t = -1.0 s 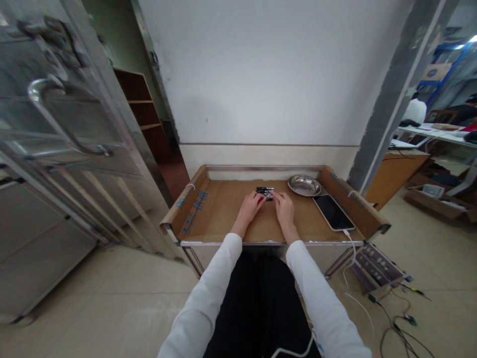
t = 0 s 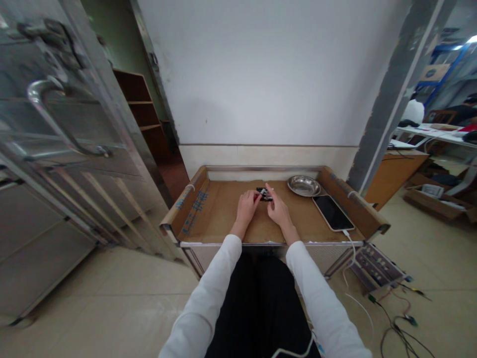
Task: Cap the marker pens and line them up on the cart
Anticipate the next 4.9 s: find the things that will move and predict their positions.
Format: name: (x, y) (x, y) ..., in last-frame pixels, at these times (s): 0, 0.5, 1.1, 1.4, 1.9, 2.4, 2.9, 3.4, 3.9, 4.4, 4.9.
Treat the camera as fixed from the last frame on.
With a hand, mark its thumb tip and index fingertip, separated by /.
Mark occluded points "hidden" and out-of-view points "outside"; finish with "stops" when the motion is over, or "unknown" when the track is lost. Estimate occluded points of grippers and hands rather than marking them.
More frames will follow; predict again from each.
red-capped marker pen: (261, 195) (245, 196) (238, 196) stops
black-capped marker pen: hidden (264, 198) (264, 198) (264, 198) (264, 198) (265, 197) (264, 198) (264, 198) (260, 197) (249, 198) (234, 202)
left hand: (260, 197)/(258, 196) (242, 198)/(244, 198) (256, 201)/(260, 198) (258, 203)/(260, 202) (261, 204)/(263, 204) (262, 203)/(264, 199) (262, 204)/(265, 196) (264, 202)/(264, 201) (262, 200)/(262, 197) (250, 198)/(248, 198) (248, 199)/(249, 198)
right hand: (271, 204)/(267, 186) (273, 204)/(267, 200) (273, 204)/(270, 201) (272, 204)/(271, 202) (267, 203)/(265, 203) (267, 203)/(262, 201) (271, 199)/(266, 196) (274, 199)/(267, 196) (265, 205)/(261, 189) (268, 206)/(266, 190) (267, 204)/(262, 197)

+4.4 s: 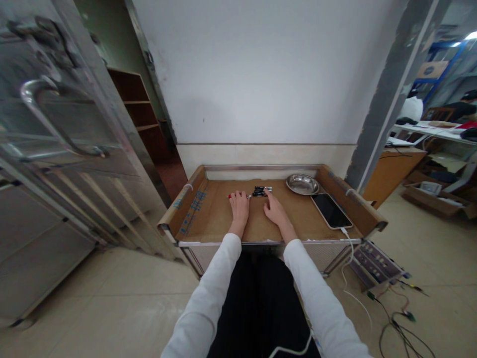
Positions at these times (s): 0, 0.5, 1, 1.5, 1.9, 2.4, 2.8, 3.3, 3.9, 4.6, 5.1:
black-capped marker pen: (247, 197) (232, 201) (235, 198) stops
left hand: (248, 197)/(247, 197) (246, 198)/(248, 197) (246, 199)/(247, 197) (258, 203)/(260, 201) (258, 200)/(258, 201) (261, 200)/(262, 200) (260, 201)/(261, 200) (262, 199)/(264, 198) (261, 197)/(263, 190) (263, 200)/(264, 198) (262, 200)/(264, 196)
right hand: (267, 204)/(264, 189) (266, 203)/(260, 196) (265, 204)/(260, 198) (269, 202)/(266, 196) (271, 203)/(270, 197) (270, 202)/(269, 200) (270, 200)/(270, 199) (267, 201)/(265, 199) (268, 199)/(266, 197) (274, 196)/(273, 196) (273, 196)/(272, 195)

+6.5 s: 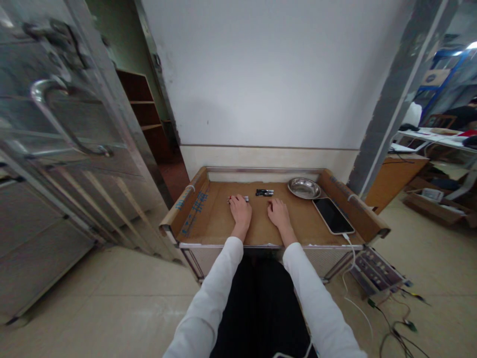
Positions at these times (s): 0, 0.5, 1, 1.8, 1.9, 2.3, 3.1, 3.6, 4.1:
left hand: (243, 201)/(241, 200) (245, 201)/(244, 199) (253, 202)/(255, 200) (256, 199)/(257, 198) (258, 199)/(258, 199) (262, 201)/(262, 200) (264, 201)/(265, 199) (266, 201)/(267, 190) (270, 206)/(267, 202)

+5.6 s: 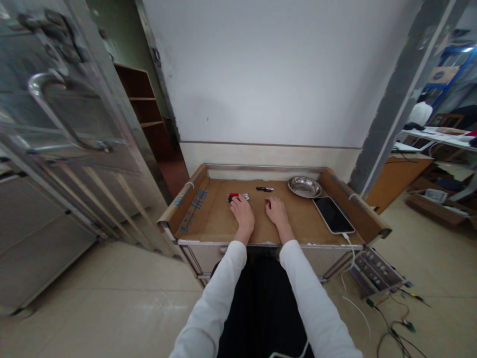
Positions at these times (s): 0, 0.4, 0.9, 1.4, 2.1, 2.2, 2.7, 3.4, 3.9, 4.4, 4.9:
left hand: (242, 202)/(241, 199) (244, 204)/(241, 198) (257, 205)/(259, 203) (263, 199)/(263, 195) (260, 197)/(260, 197) (261, 198)/(260, 198) (264, 198)/(265, 198) (265, 195)/(265, 188) (271, 199)/(267, 190) (264, 199)/(265, 196) (263, 199)/(264, 196)
right hand: (270, 204)/(266, 200) (269, 204)/(265, 200) (270, 203)/(270, 196) (269, 200)/(269, 191) (271, 200)/(271, 199) (271, 200)/(271, 199) (271, 197)/(269, 197) (271, 197)/(269, 195) (276, 194)/(274, 193) stops

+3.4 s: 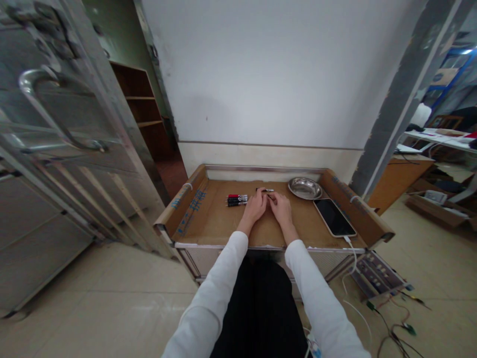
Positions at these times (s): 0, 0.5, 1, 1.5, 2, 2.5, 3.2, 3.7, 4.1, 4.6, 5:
black-capped marker pen: (265, 190) (268, 193) (265, 196) (265, 196) (250, 195) (237, 204) (233, 207) (236, 207) (236, 207) (236, 207) (231, 206)
left hand: (265, 196)/(265, 190) (271, 201)/(267, 191) (264, 200)/(264, 198) (262, 201)/(264, 197) (253, 198)/(252, 194) (245, 205)/(241, 201) (250, 202)/(249, 200) (262, 205)/(266, 199) (262, 205)/(266, 199) (262, 205)/(267, 202) (245, 200)/(248, 200)
right hand: (271, 198)/(269, 196) (276, 196)/(274, 194) (274, 197)/(272, 193) (276, 198)/(273, 194) (270, 203)/(270, 185) (271, 205)/(265, 194) (272, 204)/(267, 201) stops

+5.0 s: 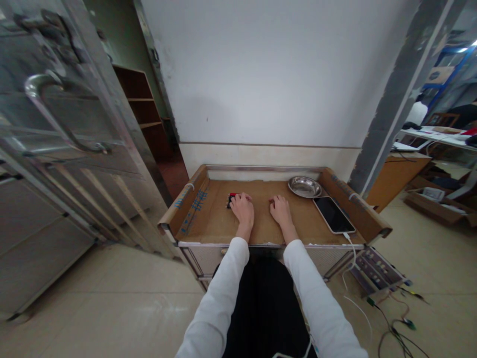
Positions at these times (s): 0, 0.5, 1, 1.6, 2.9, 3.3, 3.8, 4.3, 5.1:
black-capped marker pen: (233, 206) (239, 204) (264, 201) (266, 197) (258, 194) (258, 194) (255, 194) (260, 199) (264, 199)
left hand: (246, 200)/(249, 199) (248, 201)/(250, 201) (260, 204)/(266, 201) (254, 202)/(259, 194) (258, 194)/(256, 190) (257, 193)/(255, 190) (257, 194)/(254, 193) (258, 200)/(259, 199) (257, 204)/(262, 203)

